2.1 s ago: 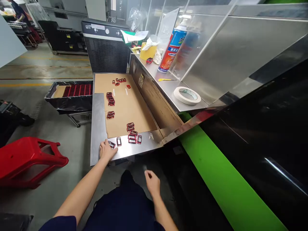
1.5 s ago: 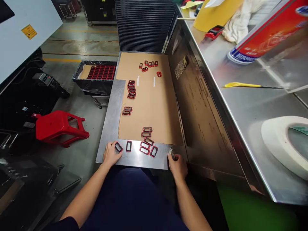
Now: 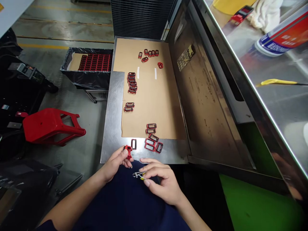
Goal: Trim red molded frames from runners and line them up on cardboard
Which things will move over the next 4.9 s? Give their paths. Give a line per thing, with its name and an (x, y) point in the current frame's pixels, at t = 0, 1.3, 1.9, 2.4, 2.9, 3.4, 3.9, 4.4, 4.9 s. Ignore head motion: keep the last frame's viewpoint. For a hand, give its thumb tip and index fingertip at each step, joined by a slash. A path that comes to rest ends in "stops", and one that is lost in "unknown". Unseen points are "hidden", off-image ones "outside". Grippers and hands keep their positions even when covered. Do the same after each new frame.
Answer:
small metal cutters with yellow grip: (139, 175) (147, 175) (146, 175) (145, 175) (142, 176) (149, 170) (158, 171) (160, 176) (153, 164)
red and black molded frame: (128, 152) (137, 170) (137, 169) (135, 168) (135, 168) (125, 156) (128, 115) (129, 112) (129, 112)
left hand: (127, 150)/(132, 153) (136, 179)/(142, 154) (135, 178)/(142, 152) (134, 177)/(140, 152) (134, 177)/(139, 152) (123, 170)/(126, 145) (133, 117)/(125, 113) (139, 147)/(140, 135) (137, 154)/(132, 144)
right hand: (144, 180)/(143, 180) (145, 183)/(144, 183) (144, 183)/(142, 181) (143, 184)/(140, 182) (144, 183)/(140, 179) (154, 171)/(153, 173) (162, 175)/(159, 175) (166, 180)/(162, 181) (156, 167)/(153, 166)

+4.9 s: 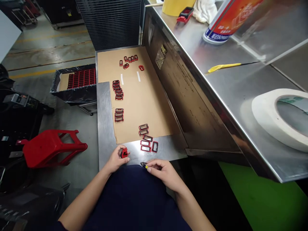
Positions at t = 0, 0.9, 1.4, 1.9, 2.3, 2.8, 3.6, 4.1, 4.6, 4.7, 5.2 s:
small metal cutters with yellow grip: (144, 166) (136, 169) (136, 175) (135, 176) (135, 175) (134, 177) (143, 177) (150, 182) (156, 183) (157, 183) (151, 182)
red and black molded frame: (124, 153) (127, 171) (127, 172) (127, 171) (126, 170) (126, 170) (116, 131) (119, 125) stops
left hand: (130, 159)/(125, 150) (130, 185)/(124, 152) (130, 184)/(124, 155) (130, 185)/(123, 154) (130, 182)/(123, 155) (130, 182)/(123, 155) (122, 134)/(113, 129) (125, 126)/(113, 122) (135, 126)/(132, 118) (143, 132)/(147, 128) (139, 129)/(145, 126)
right hand: (147, 168)/(146, 167) (136, 175)/(132, 173) (135, 181)/(132, 181) (134, 183)/(132, 181) (133, 183)/(131, 182) (134, 183)/(130, 181) (147, 181)/(145, 182) (154, 185)/(152, 186) (162, 188)/(159, 189) (163, 188)/(160, 188) (157, 186)/(154, 186)

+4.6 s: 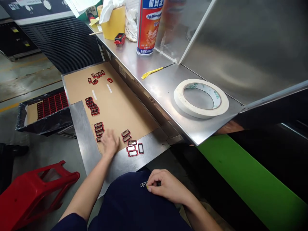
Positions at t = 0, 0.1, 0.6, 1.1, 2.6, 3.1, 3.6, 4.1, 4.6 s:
small metal cutters with yellow grip: (144, 185) (145, 184) (140, 185) (133, 173) (108, 195) (116, 190) (126, 186) stops
red and black molded frame: (125, 133) (127, 132) (122, 131) (117, 159) (114, 176) (115, 179) (116, 185) stops
left hand: (118, 136)/(113, 129) (127, 139)/(129, 134) (123, 137)/(127, 133) (118, 166)/(113, 148) (110, 168)/(114, 177) (119, 189)/(113, 167) (121, 196)/(115, 171) stops
right hand: (150, 187)/(147, 189) (151, 186)/(148, 188) (146, 187)/(143, 188) (137, 175)/(134, 176) (111, 199)/(112, 198) (122, 191)/(122, 188) (125, 193)/(122, 193) stops

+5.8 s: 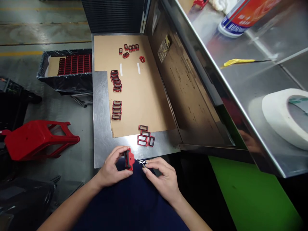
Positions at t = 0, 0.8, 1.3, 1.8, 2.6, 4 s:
small metal cutters with yellow grip: (143, 163) (152, 163) (155, 171) (152, 158) (150, 166) (145, 180)
red and black molded frame: (129, 160) (119, 121) (120, 118) stops
red and black molded frame: (143, 128) (143, 128) (144, 127) (133, 141) (133, 169) (136, 173)
left hand: (130, 168)/(127, 147) (121, 121)/(112, 118) (142, 130)/(148, 128) (136, 150)/(136, 151) (131, 177)/(136, 154) (135, 183)/(141, 156)
right hand: (146, 168)/(145, 167) (155, 167)/(154, 169) (160, 175)/(158, 177) (155, 161)/(151, 161) (151, 171)/(151, 169) (143, 187)/(140, 185)

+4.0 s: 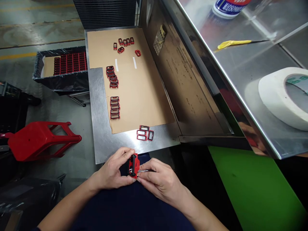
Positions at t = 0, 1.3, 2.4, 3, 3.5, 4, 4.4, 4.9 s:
small metal cutters with yellow grip: (143, 171) (138, 165) (145, 156) (145, 155) (155, 160) (150, 156) (154, 151) (166, 133)
red and black molded frame: (134, 166) (120, 157) (115, 122) (116, 114) stops
pair of red and black molded frames: (141, 135) (141, 135) (141, 135) (141, 135) (141, 135) (143, 135) (142, 138) (143, 118)
left hand: (133, 175)/(137, 149) (122, 172)/(122, 145) (120, 123)/(110, 121) (122, 114)/(110, 115) (139, 138)/(144, 131) (140, 140)/(141, 139) (141, 144)/(140, 142) (143, 114)/(145, 118)
right hand: (141, 178)/(137, 177) (142, 169)/(142, 168) (149, 159)/(148, 160) (148, 158)/(148, 159) (158, 162)/(157, 164) (152, 158)/(151, 160) (155, 153)/(155, 156) (165, 134)/(163, 136)

